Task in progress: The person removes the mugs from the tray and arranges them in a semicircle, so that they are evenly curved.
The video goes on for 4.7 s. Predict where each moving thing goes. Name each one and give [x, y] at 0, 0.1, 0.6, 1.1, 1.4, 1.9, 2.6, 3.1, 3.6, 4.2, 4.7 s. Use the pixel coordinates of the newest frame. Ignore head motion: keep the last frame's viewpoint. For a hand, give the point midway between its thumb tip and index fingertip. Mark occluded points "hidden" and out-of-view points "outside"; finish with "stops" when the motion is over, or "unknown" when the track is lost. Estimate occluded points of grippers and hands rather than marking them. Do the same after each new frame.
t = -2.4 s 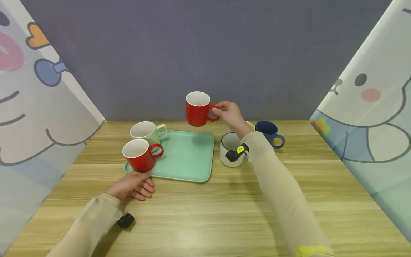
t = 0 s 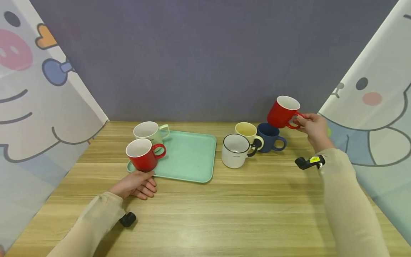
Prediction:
red mug with white inside: hidden [285, 113] [294, 119] [295, 131] [296, 136] [296, 141] [293, 146] [290, 147] stops

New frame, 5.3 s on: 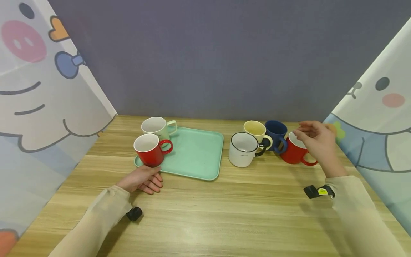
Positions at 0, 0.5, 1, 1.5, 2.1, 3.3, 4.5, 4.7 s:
red mug with white inside: [149, 151] [149, 151] [149, 151] [149, 151] [149, 151] [149, 150] [161, 136] [167, 132]
right hand: [302, 128] [258, 127] [215, 133] [189, 142] [172, 146] [161, 143] [175, 132] [182, 129]

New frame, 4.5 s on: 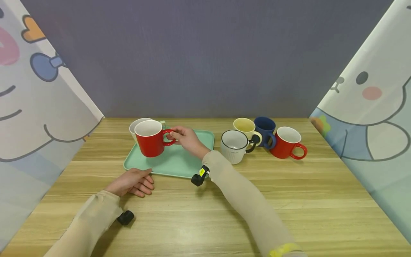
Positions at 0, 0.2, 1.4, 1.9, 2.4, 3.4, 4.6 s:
red mug with white inside: [150, 138] [156, 133] [187, 112] [203, 108] [221, 107] [254, 109] [293, 118]
right hand: [165, 133] [171, 129] [205, 108] [222, 104] [242, 104] [278, 107] [320, 120]

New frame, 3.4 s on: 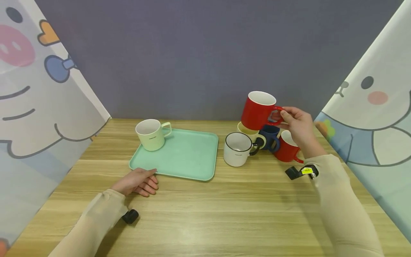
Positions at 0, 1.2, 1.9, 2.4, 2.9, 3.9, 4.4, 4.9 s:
red mug with white inside: [258, 111] [297, 121] [321, 128] [330, 135] [331, 143] [317, 157] [314, 157] [312, 158]
right hand: [282, 110] [325, 123] [351, 133] [361, 142] [361, 152] [346, 169] [335, 172] [326, 173]

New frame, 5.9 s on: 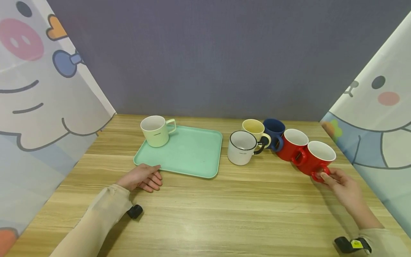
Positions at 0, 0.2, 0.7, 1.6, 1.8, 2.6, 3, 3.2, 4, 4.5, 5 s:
right hand: [326, 178] [333, 174] [328, 150] [249, 132] [232, 130] [184, 127] [174, 126] [173, 127] [166, 123] [165, 134] [167, 136]

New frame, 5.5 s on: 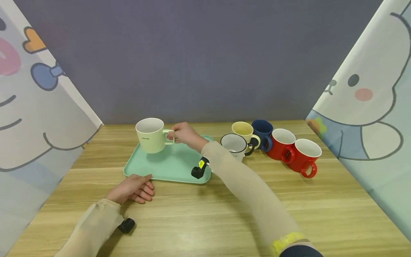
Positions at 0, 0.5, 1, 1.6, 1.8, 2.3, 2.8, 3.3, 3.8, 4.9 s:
pale green mug: [151, 136] [160, 133] [173, 124] [196, 124] [209, 126] [232, 135] [259, 146] [277, 160] [289, 173] hidden
right hand: [165, 136] [177, 130] [194, 121] [219, 124] [231, 128] [257, 140] [285, 153] [306, 169] [320, 183] unknown

